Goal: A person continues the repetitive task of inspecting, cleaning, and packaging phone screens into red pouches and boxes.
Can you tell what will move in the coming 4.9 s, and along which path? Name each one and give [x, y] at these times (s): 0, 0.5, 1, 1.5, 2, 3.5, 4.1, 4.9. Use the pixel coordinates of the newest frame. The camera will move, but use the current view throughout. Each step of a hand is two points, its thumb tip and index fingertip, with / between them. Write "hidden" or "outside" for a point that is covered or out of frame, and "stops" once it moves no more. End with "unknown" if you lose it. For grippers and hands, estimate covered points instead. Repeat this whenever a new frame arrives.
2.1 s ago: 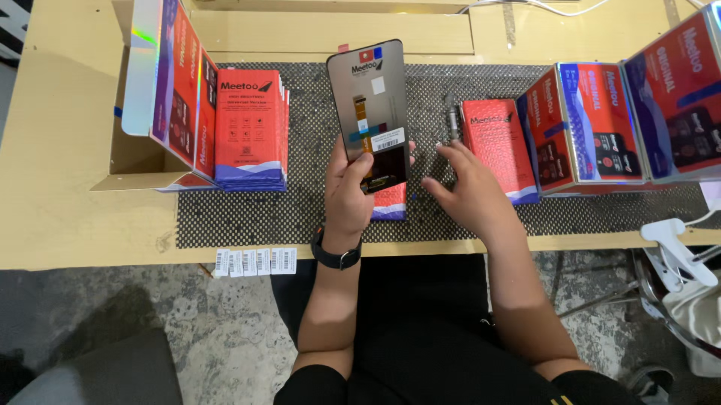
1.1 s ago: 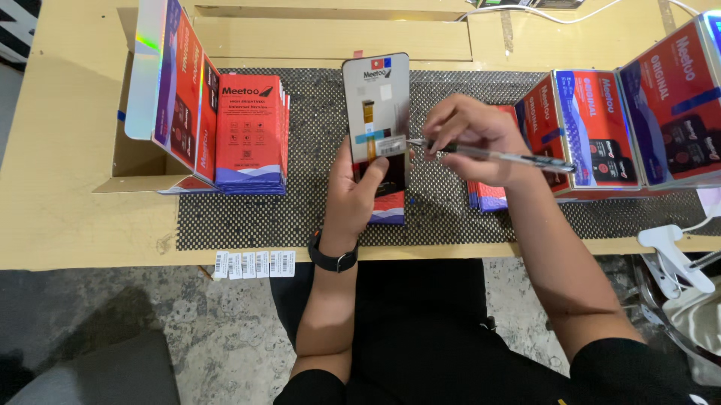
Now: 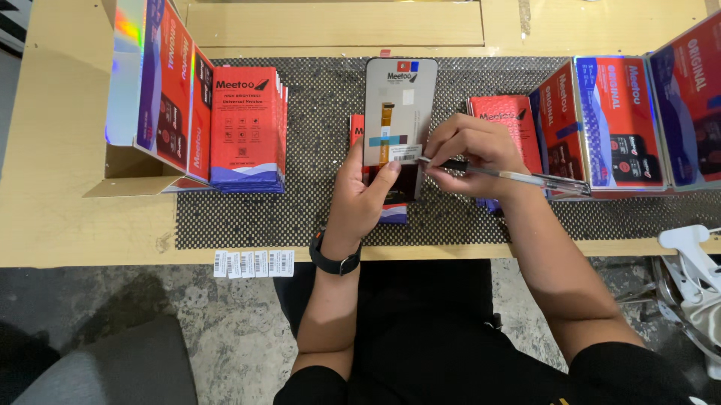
phone screen with barcode sticker: [398, 128] [403, 131] [402, 132] [404, 132] [403, 133] [372, 122] [376, 122] [520, 54]
clear pen with black grip: [505, 174] [513, 173] [511, 174] [514, 174] [515, 173] [456, 156] stops
red Meetoo pouch: [394, 210] [394, 210] [394, 210] [394, 210] [394, 210] [394, 210] [394, 210] [380, 155]
left hand: [397, 161]/[396, 132] [400, 163]/[400, 132] [401, 163]/[398, 132] [402, 164]/[402, 134] [402, 165]/[402, 132] [370, 155]/[374, 123] [379, 157]/[383, 125] [419, 181]/[380, 137]
right hand: [421, 171]/[432, 164] [425, 168]/[441, 166] [424, 169]/[440, 168] [427, 170]/[442, 167] [429, 168]/[444, 166] [453, 139]/[470, 123] [440, 138]/[442, 132] [510, 83]/[523, 58]

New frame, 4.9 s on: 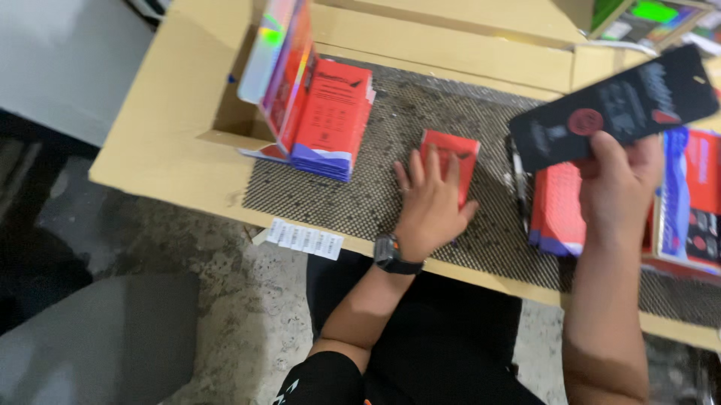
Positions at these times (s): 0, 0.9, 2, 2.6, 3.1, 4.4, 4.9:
phone screen with barcode sticker: [614, 108] [655, 122] hidden hidden hidden hidden hidden
red Meetoo pouch: [448, 171] [490, 182] [506, 171] [588, 195] [587, 196] [576, 204] [576, 204]
red Meetoo pouch: [332, 116] [332, 116] [332, 116] [332, 116] [332, 116] [365, 130] [446, 146]
left hand: [477, 205]/[451, 154] [490, 216]/[492, 140] [514, 195]/[468, 125] [561, 249]/[557, 206] [554, 260]/[573, 226] [385, 173]/[348, 129] [424, 184]/[423, 122]
right hand: [596, 133]/[617, 112] [645, 145]/[667, 116] [492, 241]/[496, 195] [564, 263]/[587, 227] [561, 257]/[574, 227] [505, 248]/[500, 248] [545, 239]/[534, 232]

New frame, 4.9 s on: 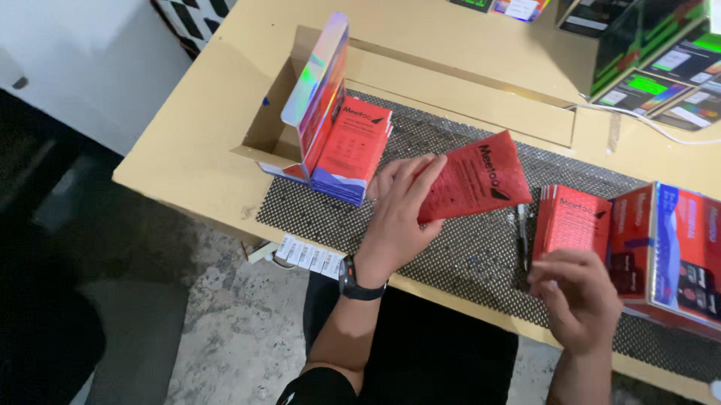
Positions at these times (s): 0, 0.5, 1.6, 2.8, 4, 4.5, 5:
red Meetoo pouch: [462, 182] [506, 191] [443, 174] [518, 196] stops
phone screen with orange flex cable: hidden hidden [620, 159] [543, 233] [538, 187] [534, 194] [532, 193]
left hand: [437, 216]/[444, 158] [467, 217]/[492, 175] [457, 215]/[440, 177] [503, 268]/[524, 239] [506, 236]/[504, 221] [519, 253]/[521, 217] [513, 246]/[515, 211]
right hand: [550, 278]/[539, 271] [572, 184]/[566, 193] [686, 186]/[656, 187] [597, 193]/[593, 207] [529, 206]/[548, 198] [529, 201]/[537, 215] [525, 203]/[535, 213]

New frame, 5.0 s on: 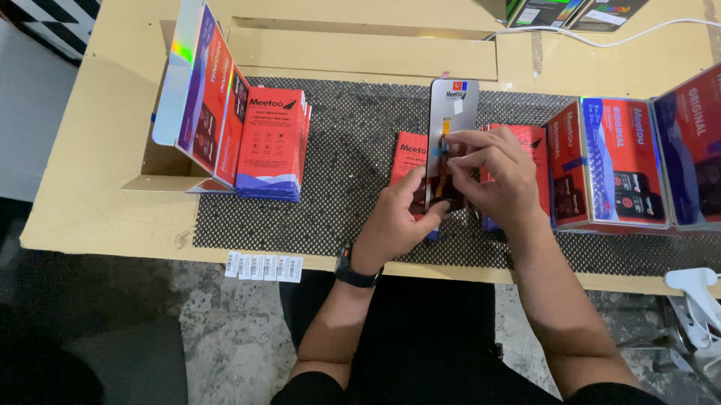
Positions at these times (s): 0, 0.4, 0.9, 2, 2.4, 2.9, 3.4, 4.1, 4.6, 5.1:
phone screen with orange flex cable: [452, 144] [446, 141] [443, 135] [443, 128] [391, 121] [394, 126] [392, 127] [395, 126] stops
left hand: [448, 203]/[443, 166] [443, 197]/[437, 164] [443, 193]/[433, 156] [412, 180]/[425, 152] [392, 191]/[385, 149] [404, 205]/[373, 142] [403, 208]/[372, 141] [396, 194]/[376, 143] [400, 193]/[382, 138] [398, 195]/[382, 138]
right hand: [447, 157]/[457, 164] [443, 155]/[452, 161] [442, 155]/[451, 162] [443, 176]/[448, 169] [440, 284]/[449, 278] [420, 218]/[417, 208] [410, 204]/[413, 208] [432, 199]/[429, 214] [399, 207]/[404, 207] [391, 219]/[397, 215]

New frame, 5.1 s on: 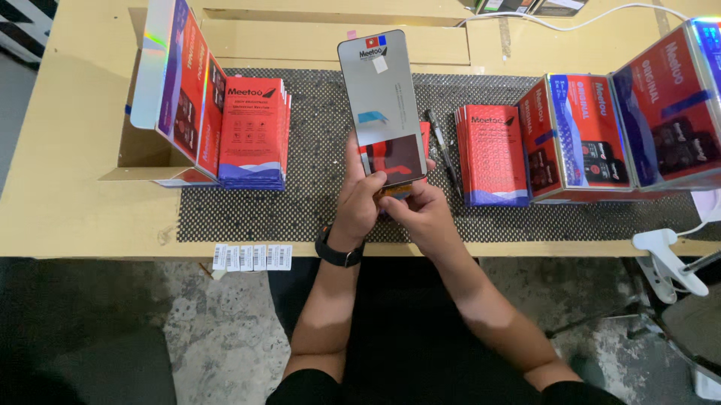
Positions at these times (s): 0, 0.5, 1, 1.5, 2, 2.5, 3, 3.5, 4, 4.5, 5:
phone screen with orange flex cable: [382, 109] [371, 106] [360, 106] [386, 117] [391, 119] [389, 118] [392, 120] [397, 121] [399, 121] [429, 128] [427, 129]
left hand: [384, 175]/[365, 121] [377, 172]/[354, 115] [374, 166]/[349, 111] [391, 187]/[373, 125] [392, 198]/[381, 134] [383, 193]/[380, 130] [400, 215]/[381, 133] [418, 220]/[381, 136] [422, 220]/[386, 143] [437, 216]/[407, 140] [419, 189]/[416, 126]
right hand: [378, 201]/[383, 197] [386, 239]/[387, 232] [400, 271]/[400, 259] [402, 232]/[405, 214] [411, 232]/[415, 225] [411, 237]/[415, 229] [418, 237]/[419, 225] [424, 234]/[423, 225] [467, 265]/[444, 242] [428, 145]/[434, 141] [421, 134]/[430, 135]

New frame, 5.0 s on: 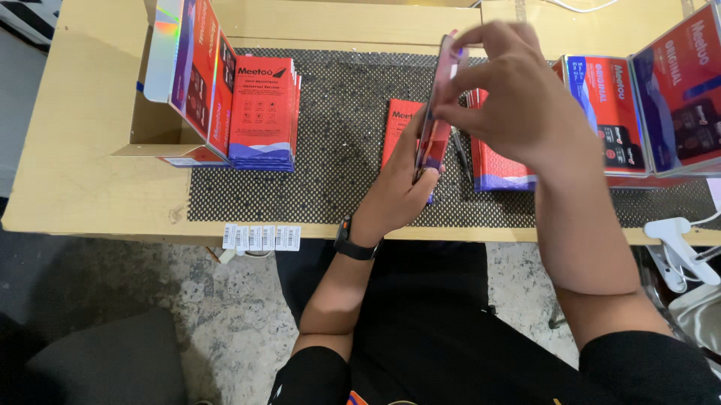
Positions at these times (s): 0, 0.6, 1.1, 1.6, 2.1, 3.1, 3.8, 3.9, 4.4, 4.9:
phone screen with orange flex cable: [439, 107] [442, 99] [445, 101] [394, 89] [405, 88] [425, 101] [487, 157] [490, 160] [475, 131] [448, 103]
left hand: [429, 169]/[428, 105] [444, 164]/[445, 123] [444, 168]/[438, 119] [393, 145]/[384, 106] [403, 147]/[404, 104] [420, 167]/[414, 102] [441, 210]/[454, 142] [442, 212]/[453, 144] [439, 189]/[438, 120] [467, 199]/[437, 111]
right hand: [434, 111]/[443, 112] [447, 111]/[464, 113] [445, 106]/[485, 66] [401, 180]/[446, 101] [419, 165]/[458, 105] [440, 187]/[433, 178] [556, 102]/[519, 79] [562, 105]/[509, 81] [542, 73]/[530, 51] [459, 85]/[465, 53]

